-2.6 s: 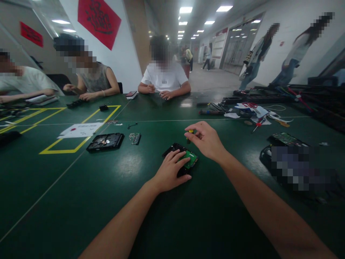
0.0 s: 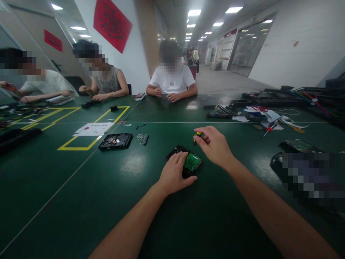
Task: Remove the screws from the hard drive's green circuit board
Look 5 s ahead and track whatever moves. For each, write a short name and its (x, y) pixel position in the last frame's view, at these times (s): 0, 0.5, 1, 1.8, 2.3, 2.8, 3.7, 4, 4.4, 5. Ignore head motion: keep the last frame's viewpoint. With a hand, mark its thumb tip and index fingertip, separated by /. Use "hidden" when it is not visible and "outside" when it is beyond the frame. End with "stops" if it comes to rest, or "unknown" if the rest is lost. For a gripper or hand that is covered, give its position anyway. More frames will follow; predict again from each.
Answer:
left hand: (195, 178)/(190, 153) (180, 154)/(180, 158) (196, 172)/(195, 159) (195, 177)/(199, 162) (195, 177)/(198, 160) (195, 177)/(196, 158) stops
right hand: (196, 137)/(194, 131) (194, 135)/(191, 130) (191, 132)/(189, 133) (197, 134)/(190, 130) (195, 134)/(191, 131) (195, 134)/(194, 131) (194, 134)/(199, 132) (200, 133)/(194, 127) (197, 133)/(194, 132) (193, 135)/(192, 132)

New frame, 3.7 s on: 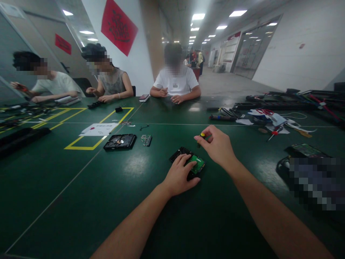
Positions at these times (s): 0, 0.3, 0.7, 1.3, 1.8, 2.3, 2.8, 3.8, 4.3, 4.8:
left hand: (199, 180)/(198, 162) (198, 180)/(198, 162) (199, 180)/(198, 162) (198, 180)/(198, 162) (198, 180)/(198, 162) (200, 180)/(198, 158) (181, 166)/(189, 162) (179, 168)/(184, 171) (199, 180)/(198, 162) (198, 181)/(198, 163)
right hand: (198, 137)/(203, 135) (205, 136)/(199, 130) (202, 136)/(198, 135) stops

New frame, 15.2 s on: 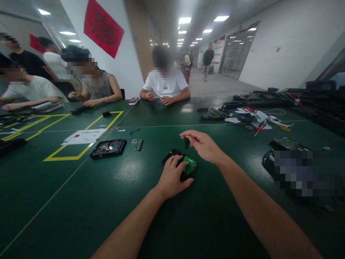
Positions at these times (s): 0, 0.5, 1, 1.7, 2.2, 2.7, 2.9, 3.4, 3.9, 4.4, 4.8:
right hand: (189, 137)/(180, 137) (188, 138)/(184, 135) (190, 136)/(183, 135) (190, 137)/(185, 134) (188, 137)/(185, 134) (188, 136)/(186, 132) (185, 138)/(184, 136) (185, 137)/(189, 134) stops

